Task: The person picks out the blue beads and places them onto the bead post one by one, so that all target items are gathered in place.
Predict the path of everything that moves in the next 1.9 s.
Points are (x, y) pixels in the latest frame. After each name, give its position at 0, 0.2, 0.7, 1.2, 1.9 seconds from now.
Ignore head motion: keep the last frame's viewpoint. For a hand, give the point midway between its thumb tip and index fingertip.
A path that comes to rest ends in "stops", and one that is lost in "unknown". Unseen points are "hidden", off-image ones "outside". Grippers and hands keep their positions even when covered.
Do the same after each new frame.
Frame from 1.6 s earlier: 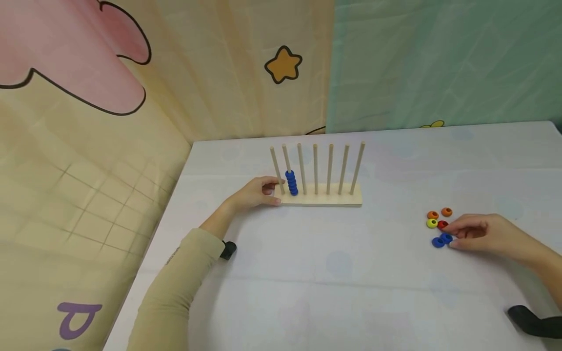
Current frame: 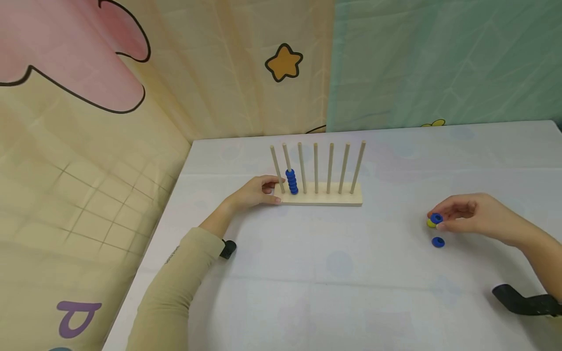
blue bead: (436, 218) (426, 211) (397, 190) (377, 169) (352, 151)
right hand: (437, 222) (428, 214) (397, 192) (378, 173) (353, 154)

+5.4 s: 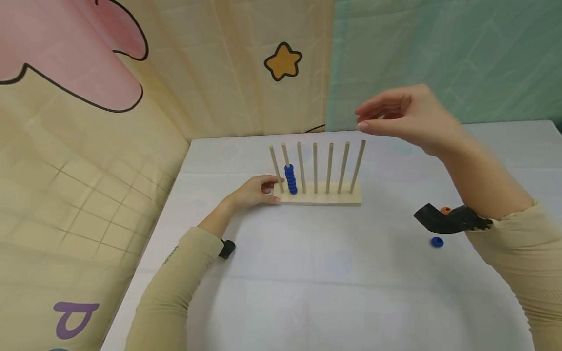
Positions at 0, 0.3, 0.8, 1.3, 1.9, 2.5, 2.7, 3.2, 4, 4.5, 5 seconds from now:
blue bead: (436, 242) (436, 242) (436, 242) (436, 242) (436, 242) (436, 242) (436, 242) (436, 241) (434, 224) (414, 197) (395, 173)
right hand: (358, 121) (398, 131) (433, 154) (445, 180) (447, 216) (445, 238) (444, 241) (436, 245) (436, 226) (415, 199) (397, 175)

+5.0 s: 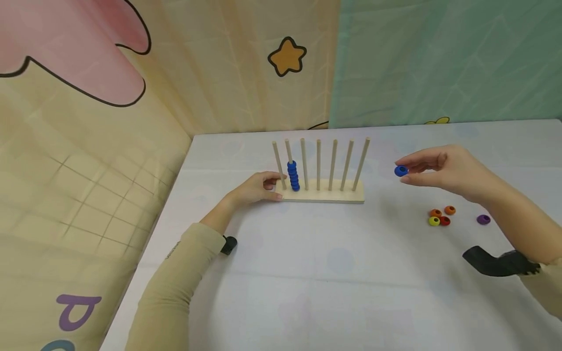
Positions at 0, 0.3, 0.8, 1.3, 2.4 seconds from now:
blue bead: (400, 171) (391, 156) (360, 145) (320, 134) (286, 141)
right hand: (401, 173) (391, 160) (360, 148) (316, 137) (283, 144)

